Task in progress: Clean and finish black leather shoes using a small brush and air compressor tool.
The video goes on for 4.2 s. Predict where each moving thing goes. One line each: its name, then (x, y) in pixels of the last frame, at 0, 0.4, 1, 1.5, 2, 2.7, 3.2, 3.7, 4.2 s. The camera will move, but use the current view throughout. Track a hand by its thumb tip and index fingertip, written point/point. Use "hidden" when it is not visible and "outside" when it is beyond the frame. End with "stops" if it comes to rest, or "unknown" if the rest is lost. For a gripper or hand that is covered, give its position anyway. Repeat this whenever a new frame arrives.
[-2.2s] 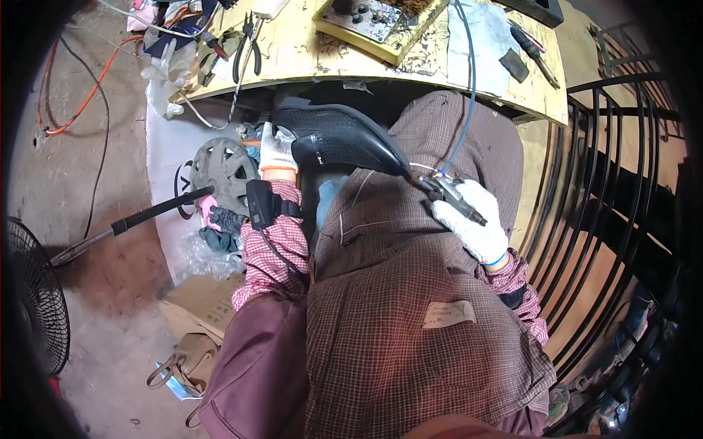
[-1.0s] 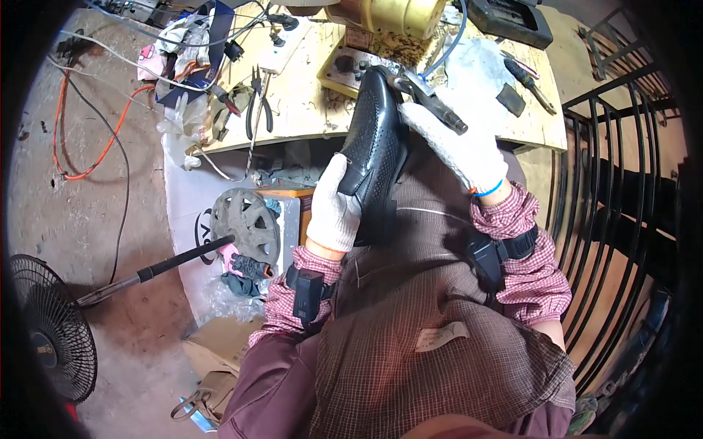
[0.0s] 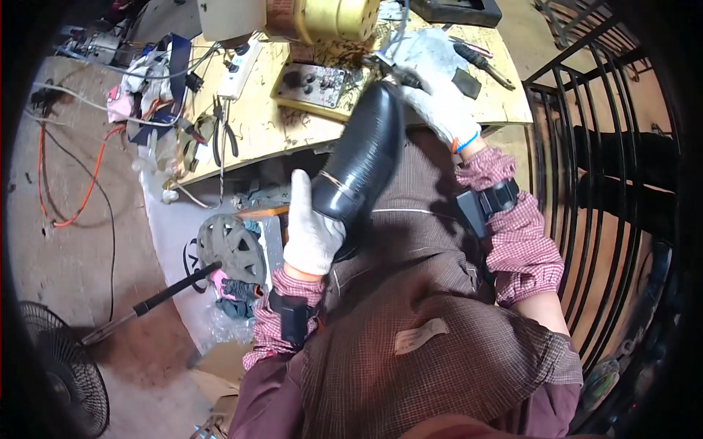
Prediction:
black leather loafer: (360, 162) (392, 158) (413, 166) (397, 177) (380, 159) (286, 107) (372, 93) hidden hidden
small dark square pad: (467, 83) (470, 84) hidden hidden (439, 123) (474, 152) (440, 75) stops
left hand: (307, 176)/(340, 160) (358, 159)/(395, 139) (346, 172)/(420, 172) (319, 179)/(401, 172) (292, 178)/(369, 155) (207, 89)/(272, 78) (329, 123)/(372, 111) (620, 287)/(644, 318) (504, 104)/(580, 138)
right hand: (404, 89)/(404, 76) (468, 91)/(471, 70) (407, 205)/(397, 187) (413, 249)/(412, 235) (428, 177)/(425, 159) (477, 166)/(476, 155) (415, 217)/(410, 191) (593, 406)/(600, 412) unknown

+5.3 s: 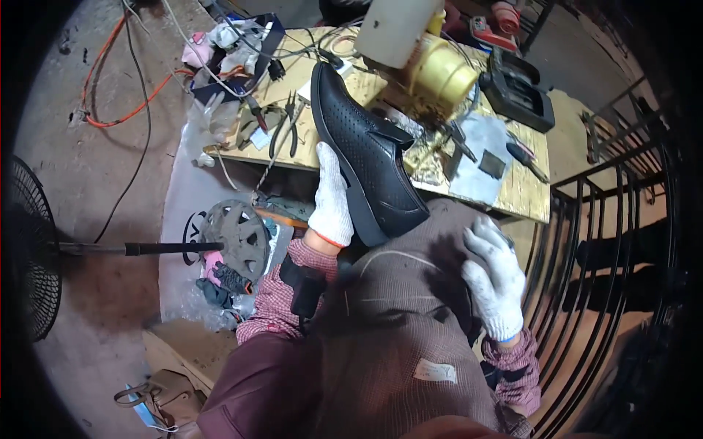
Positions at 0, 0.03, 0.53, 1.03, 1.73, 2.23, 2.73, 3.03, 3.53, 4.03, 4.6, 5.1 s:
black leather loafer: (368, 154) (369, 146) (334, 99) (346, 153) (331, 142) (391, 232) (387, 229) (373, 202) (366, 187) (370, 188) (364, 183) (360, 178)
small dark brush: (525, 160) (525, 160) (525, 160) (525, 160) (525, 163) (459, 231) (449, 256) (478, 277) (416, 248) (414, 243) (412, 241) (426, 246)
left hand: (322, 149)/(367, 141) (321, 138)/(364, 132) (288, 85)/(325, 77) (354, 149)/(396, 143) (357, 133)/(376, 127) (396, 210)/(434, 232) (387, 207)/(436, 233) (357, 194)/(411, 212) (337, 174)/(375, 171) (338, 174)/(376, 174) (333, 171)/(358, 172) (330, 170)/(354, 170)
right hand: (462, 267)/(470, 238) (473, 267)/(479, 241) (497, 269)/(495, 254) (494, 246)/(494, 227) (539, 182)/(539, 161) (468, 261)/(470, 230) (464, 277)/(470, 244) (482, 294)/(485, 259) (435, 274)/(446, 235) (433, 266)/(446, 231) (430, 268)/(441, 233) (432, 267)/(447, 239)

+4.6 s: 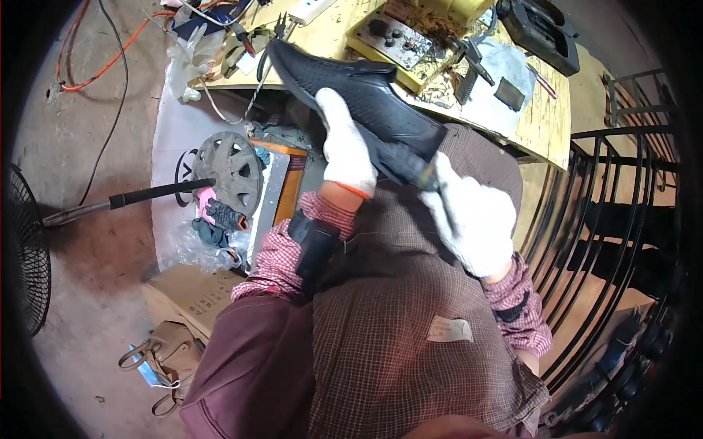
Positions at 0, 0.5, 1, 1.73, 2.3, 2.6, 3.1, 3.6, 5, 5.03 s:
black leather loafer: (360, 108) (356, 102) (364, 108) (314, 28) (390, 137) (398, 140) (382, 111) (367, 85) (410, 140) (411, 142)
small dark brush: (412, 168) (428, 174) (420, 163) (527, 176) hidden (535, 158) (499, 193) (513, 177) (441, 123) (438, 117)
left hand: (320, 91)/(352, 94) (317, 90)/(347, 93) (325, 94)/(343, 96) (253, 22)/(295, 16) (360, 127)/(418, 121) (421, 123)/(454, 116) (466, 133)/(459, 111) (304, 23)/(356, 25) (393, 135)/(369, 85) (394, 131)/(372, 85)
right hand: (433, 200)/(445, 160) (434, 200)/(453, 167) (436, 190)/(452, 153) (534, 201)/(537, 192) unknown

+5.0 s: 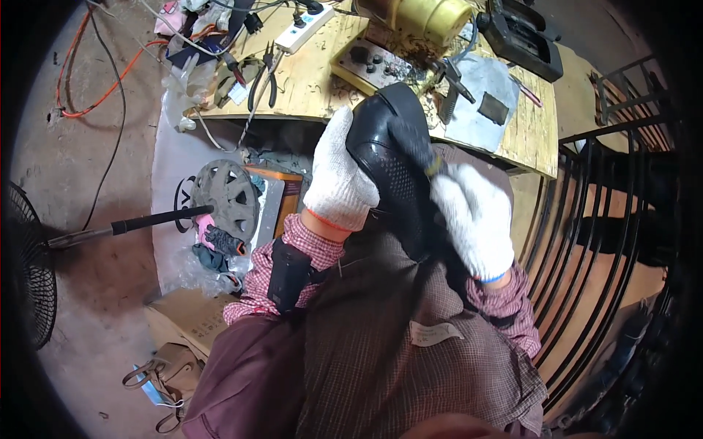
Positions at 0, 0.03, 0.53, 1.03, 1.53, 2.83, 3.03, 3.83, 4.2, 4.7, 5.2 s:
black leather loafer: (393, 165) (394, 166) (395, 167) (386, 161) (353, 96) (365, 145) (376, 138) (361, 171) (356, 179) (367, 179) (364, 144)
metal air gun with blue hose: (453, 82) (453, 82) (453, 82) (453, 82) (453, 82) (490, 204) (498, 216) (445, 232) (449, 260) (485, 244) (457, 121)
small dark brush: (417, 148) (414, 142) (422, 169) (409, 157) (515, 104) (497, 111) stops
left hand: (377, 161)/(352, 114) (377, 157)/(355, 114) (344, 118)/(379, 110) (350, 115)/(370, 99) (301, 52)/(331, 43) (391, 194)/(400, 186) (400, 183)/(409, 161) (293, 113)/(324, 108) (283, 128)/(300, 126) (332, 169)/(348, 168) (332, 166)/(338, 136)
right hand: (434, 192)/(440, 186) (434, 188)/(439, 184) (438, 194)/(433, 209) (437, 191)/(433, 206) (517, 123)/(524, 118) (460, 221)/(462, 198) (462, 233)/(469, 202) (430, 243)/(432, 235) (436, 272)/(438, 265) (470, 251)/(471, 233) (438, 141)/(441, 126)

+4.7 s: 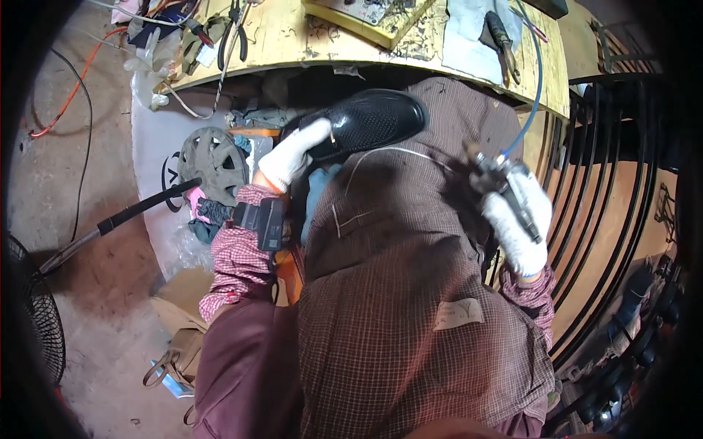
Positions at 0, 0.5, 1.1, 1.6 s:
black leather loafer: (360, 123) (351, 83) (359, 80) (367, 90)
metal air gun with blue hose: (505, 192) (463, 45) (436, 19) (445, 173)
left hand: (318, 117)/(337, 114) (315, 112)/(319, 78) (318, 85)/(337, 75) (310, 78)/(344, 68)
right hand: (486, 199)/(486, 178) (439, 72)/(441, 54) (413, 55)/(428, 45) (421, 172)/(433, 175)

